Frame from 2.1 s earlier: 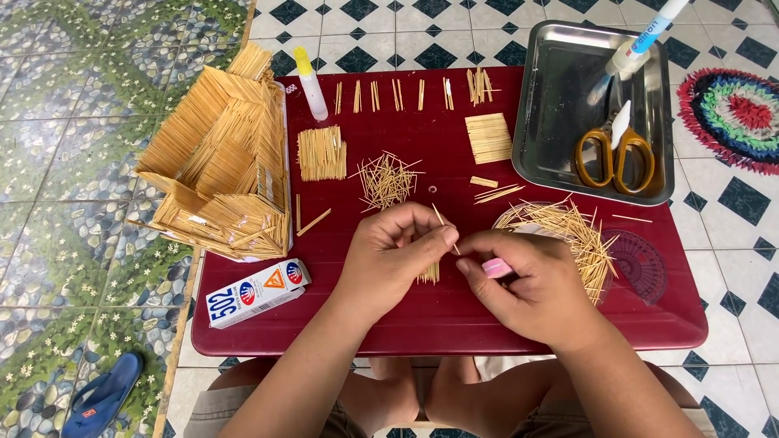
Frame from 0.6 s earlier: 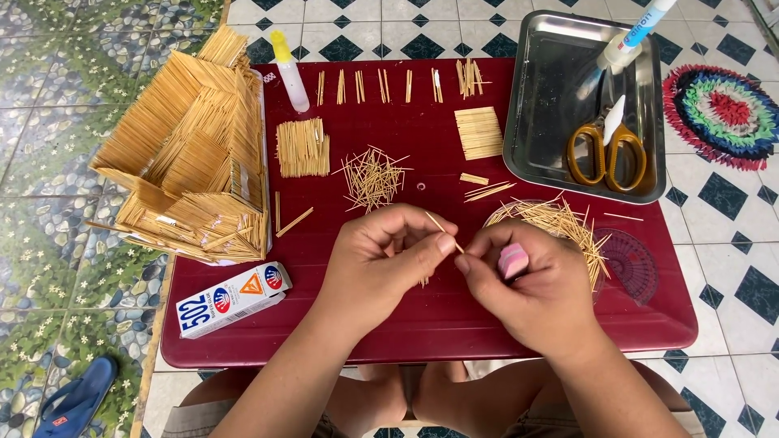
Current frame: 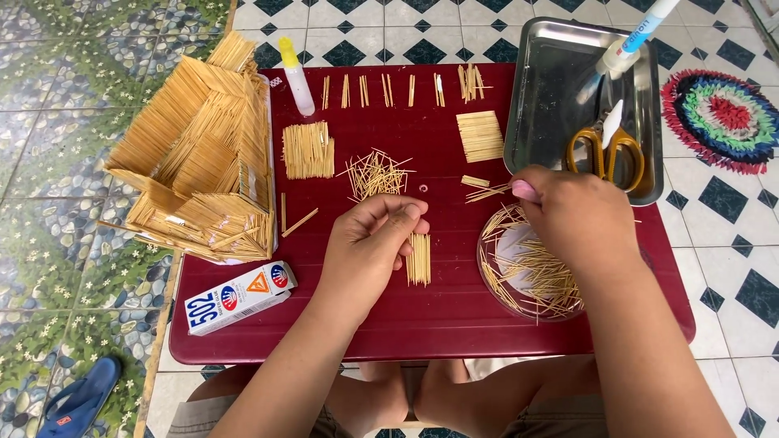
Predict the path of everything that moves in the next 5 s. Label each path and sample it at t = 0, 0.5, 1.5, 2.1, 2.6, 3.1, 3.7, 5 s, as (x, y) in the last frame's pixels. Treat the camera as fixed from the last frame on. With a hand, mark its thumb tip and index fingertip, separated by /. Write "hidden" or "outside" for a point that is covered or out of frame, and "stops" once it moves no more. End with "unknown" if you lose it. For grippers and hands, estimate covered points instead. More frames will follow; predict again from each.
small pink tool: (525, 191) (517, 214) (543, 220) (524, 215) (548, 208) (539, 217) (537, 223) (524, 231)
left hand: (415, 212)/(424, 209) (414, 214)/(424, 212) (416, 217)/(427, 215) (419, 218)/(427, 216) (418, 218)/(426, 217) (418, 219)/(427, 217) (420, 221)/(429, 219) (440, 233)/(442, 229)
right hand: (519, 188)/(529, 188) (516, 226)/(503, 205) (524, 233)/(552, 244) (520, 215)/(537, 233) (543, 221)/(550, 211) (531, 224)/(531, 204) (530, 243)/(544, 238) (482, 240)/(479, 241)

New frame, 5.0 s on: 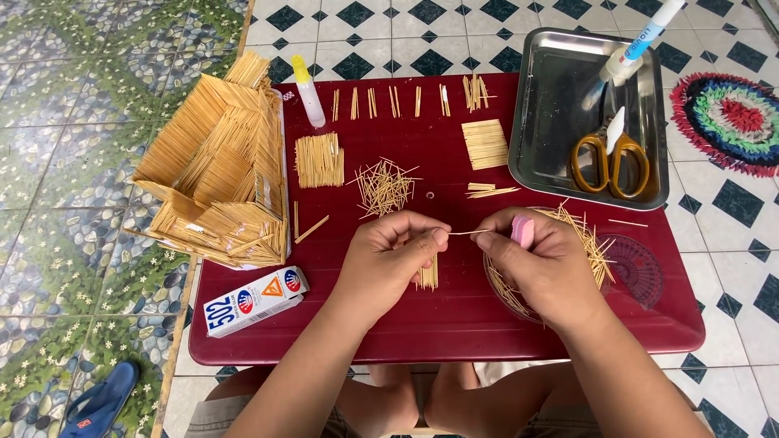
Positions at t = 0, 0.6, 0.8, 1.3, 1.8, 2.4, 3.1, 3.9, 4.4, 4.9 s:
small pink tool: (522, 231) (524, 231) (525, 233) (521, 241) (519, 238) (516, 239) (515, 240) (534, 250) (512, 261) (528, 251)
wooden toothpick: (467, 232) (461, 228) (465, 234) (450, 222) (435, 222) (449, 218) (451, 221) hidden hidden hidden
left hand: (443, 233)/(445, 230) (445, 234)/(449, 225) (450, 254)/(455, 245) (447, 241)/(447, 241) (443, 242)/(443, 240) (439, 239)/(440, 230) (442, 240)/(439, 231) (418, 232)/(422, 218) (424, 235)/(431, 226) (428, 240)/(435, 230)
right hand: (483, 240)/(480, 241) (480, 236)/(479, 237) (480, 235)/(478, 234) (480, 242)/(471, 216) (487, 235)/(474, 211) (485, 239)/(474, 215) (483, 238)/(473, 215) (526, 269)/(527, 258) (514, 279)/(521, 277) (524, 274)/(524, 266)

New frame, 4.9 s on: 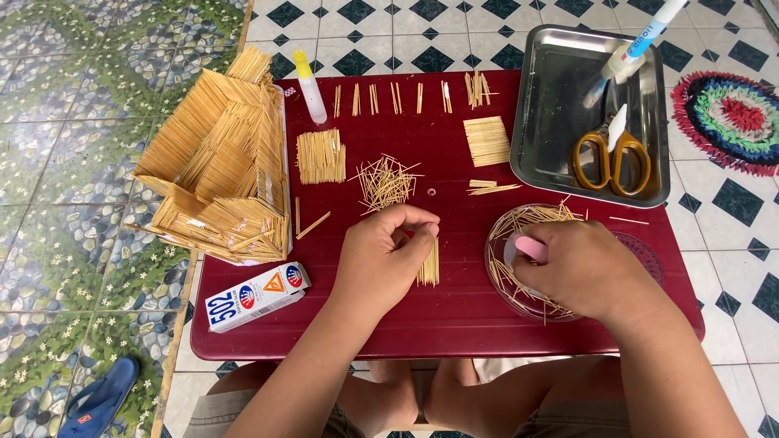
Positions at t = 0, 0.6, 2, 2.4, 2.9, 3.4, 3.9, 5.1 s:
small pink tool: (531, 248) (538, 226) (515, 243) (519, 251) (518, 243) (516, 245) (519, 233) (481, 225)
wooden toothpick: hidden hidden (480, 245) (471, 239) (466, 234) (467, 234) (428, 211) (394, 211)
left hand: (431, 237)/(437, 227) (440, 238)/(445, 234) (484, 273)/(479, 271) (474, 261)/(472, 261) (469, 254)/(471, 255) (465, 254)/(464, 249) (428, 234)/(443, 222) (411, 232)/(423, 220)
right hand: (526, 271)/(526, 264) (514, 242)/(514, 241) (490, 264)/(486, 265) (491, 278)/(483, 265) (487, 257)/(484, 249) (478, 258)/(476, 248) (492, 242)/(490, 226) (484, 245)/(487, 230)

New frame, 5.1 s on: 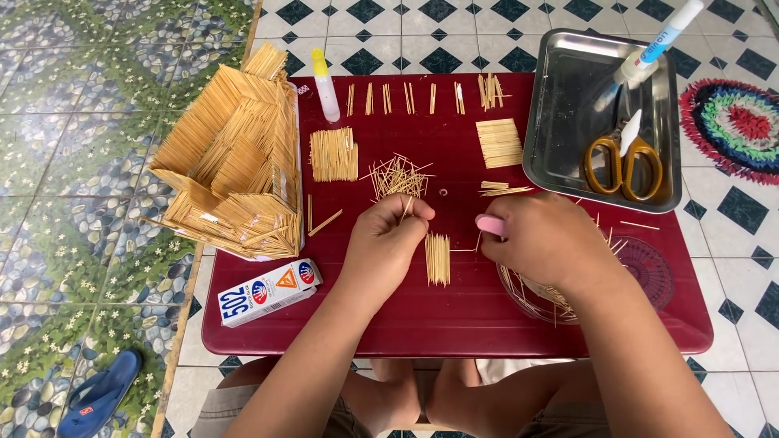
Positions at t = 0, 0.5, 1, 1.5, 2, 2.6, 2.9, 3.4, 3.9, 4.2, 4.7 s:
small pink tool: (491, 225) (462, 253) (520, 210) (532, 231) (536, 238) (517, 243) (515, 234) (514, 234) (517, 241) (595, 197) (606, 214)
wooden toothpick: (469, 249) (477, 233) (486, 216) (473, 225) (467, 228) (462, 225) hidden hidden hidden hidden hidden
wooden toothpick: (405, 209) (407, 208) (436, 230) (425, 226) (420, 223) (415, 220) (379, 198) (373, 174) (414, 214) (401, 186) (398, 189)
left hand: (422, 231)/(435, 219) (425, 228)/(438, 217) (476, 250)/(475, 235) (459, 248)/(462, 243) (451, 246)/(456, 241) (456, 235)/(454, 230) (410, 213)/(412, 213) (389, 187)/(389, 186) (433, 224)/(452, 221) (393, 211)/(417, 219) (405, 203)/(416, 183)
right hand: (493, 245)/(497, 231) (475, 272)/(485, 259) (488, 219)/(483, 213) (489, 232)/(487, 214) (490, 231)/(489, 225) (480, 239)/(479, 236) (483, 233)/(480, 229) (482, 231)/(477, 228) (490, 241)/(485, 231) (565, 196)/(564, 168) (564, 222)/(559, 203)

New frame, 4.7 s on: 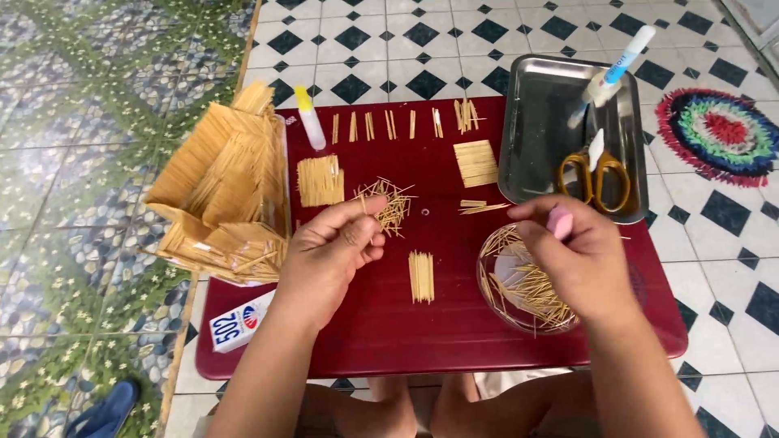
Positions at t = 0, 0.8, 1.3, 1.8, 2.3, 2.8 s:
small pink tool: (559, 221) (512, 222) (505, 225) (501, 228) stops
wooden toothpick: (364, 208) (409, 229) (415, 232) stops
left hand: (370, 221)/(382, 201) (407, 242)/(413, 236) (414, 250)/(416, 244) (416, 254)/(416, 247) (413, 250)/(418, 246) (409, 245)/(418, 243)
right hand: (522, 231)/(516, 214) (480, 228)/(472, 215) (471, 232)/(464, 220) (467, 236)/(459, 223) stops

